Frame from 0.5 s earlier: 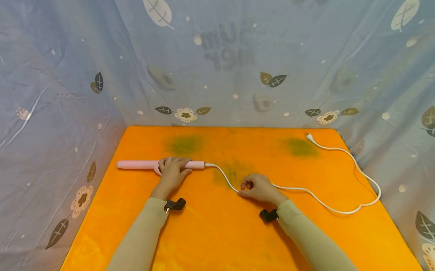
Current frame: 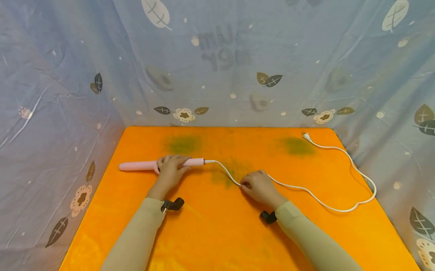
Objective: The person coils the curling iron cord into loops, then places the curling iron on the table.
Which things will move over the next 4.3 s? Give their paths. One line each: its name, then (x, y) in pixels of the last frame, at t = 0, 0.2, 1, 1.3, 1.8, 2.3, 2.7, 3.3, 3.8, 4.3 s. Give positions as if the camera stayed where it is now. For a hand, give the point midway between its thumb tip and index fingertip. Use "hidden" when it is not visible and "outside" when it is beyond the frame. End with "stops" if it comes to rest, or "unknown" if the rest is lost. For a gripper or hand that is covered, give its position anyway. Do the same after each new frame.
pink curling iron with white cord: (162, 164) (165, 164) (182, 174) (184, 175) (184, 172) (184, 166) (185, 166) (185, 171) stops
left hand: (191, 163) (193, 161) (213, 174) (214, 177) (213, 174) (212, 165) (216, 164) (217, 172) (216, 177) (214, 176)
right hand: (241, 189) (240, 186) (221, 180) (224, 173) (235, 164) (227, 179) (229, 186) (228, 175) (232, 164) (232, 166)

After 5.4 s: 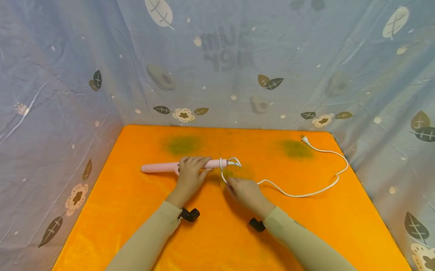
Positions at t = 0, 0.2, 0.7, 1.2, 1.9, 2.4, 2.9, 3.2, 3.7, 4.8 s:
pink curling iron with white cord: (185, 166) (184, 167) (185, 169) (185, 171) (185, 174) (185, 176) (185, 172) (184, 170) (182, 167) (184, 177)
left hand: (213, 165) (213, 166) (214, 169) (214, 172) (213, 177) (213, 180) (212, 175) (211, 171) (209, 165) (214, 181)
right hand: (230, 188) (230, 188) (226, 179) (229, 173) (232, 163) (232, 167) (230, 174) (226, 180) (225, 190) (224, 175)

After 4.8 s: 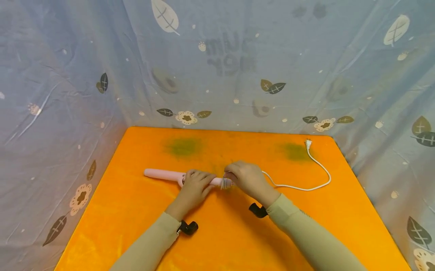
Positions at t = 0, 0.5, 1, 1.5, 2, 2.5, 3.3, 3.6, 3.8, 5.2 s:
left hand: (216, 182) (216, 186) (216, 186) (215, 182) (214, 173) (214, 170) (215, 175) (215, 179) stops
right hand: (227, 176) (233, 168) (232, 170) (230, 178) (227, 186) (226, 193) (225, 188) (228, 183) (228, 180) (229, 173)

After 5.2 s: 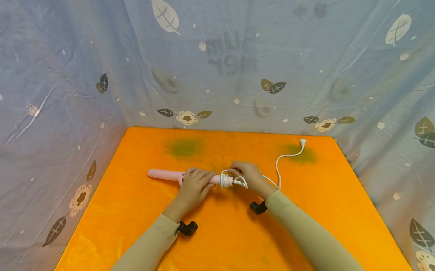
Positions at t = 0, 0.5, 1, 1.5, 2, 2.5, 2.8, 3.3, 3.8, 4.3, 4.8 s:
left hand: (216, 181) (216, 179) (218, 179) (218, 179) (217, 172) (216, 170) (215, 174) (217, 183) (218, 189) (217, 188) (217, 186)
right hand: (230, 174) (229, 176) (228, 166) (232, 164) (230, 184) (230, 192) (230, 188) (229, 183) (231, 171) stops

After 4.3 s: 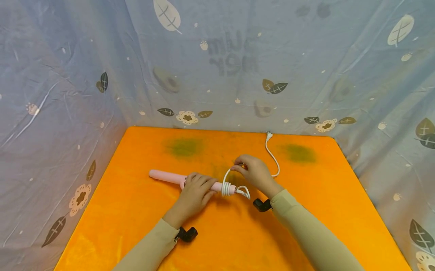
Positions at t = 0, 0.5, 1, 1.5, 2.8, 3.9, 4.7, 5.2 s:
left hand: (218, 188) (218, 186) (225, 185) (224, 183) (220, 175) (217, 173) (217, 177) (220, 186)
right hand: (234, 169) (233, 172) (233, 169) (234, 167) (231, 195) (229, 193) (232, 187) (233, 170)

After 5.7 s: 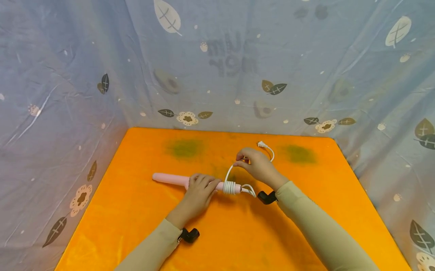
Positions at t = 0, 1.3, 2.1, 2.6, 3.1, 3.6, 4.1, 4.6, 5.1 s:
pink curling iron with white cord: (196, 184) (193, 173) (194, 179) (196, 187) (199, 190) (198, 183) (195, 176) (192, 174) (193, 179)
left hand: (220, 187) (216, 172) (218, 180) (222, 191) (224, 195) (221, 185) (215, 173) (214, 171) (217, 177)
right hand: (237, 165) (229, 193) (228, 190) (234, 173) (237, 170) (233, 179) (228, 192) (229, 197) (227, 192)

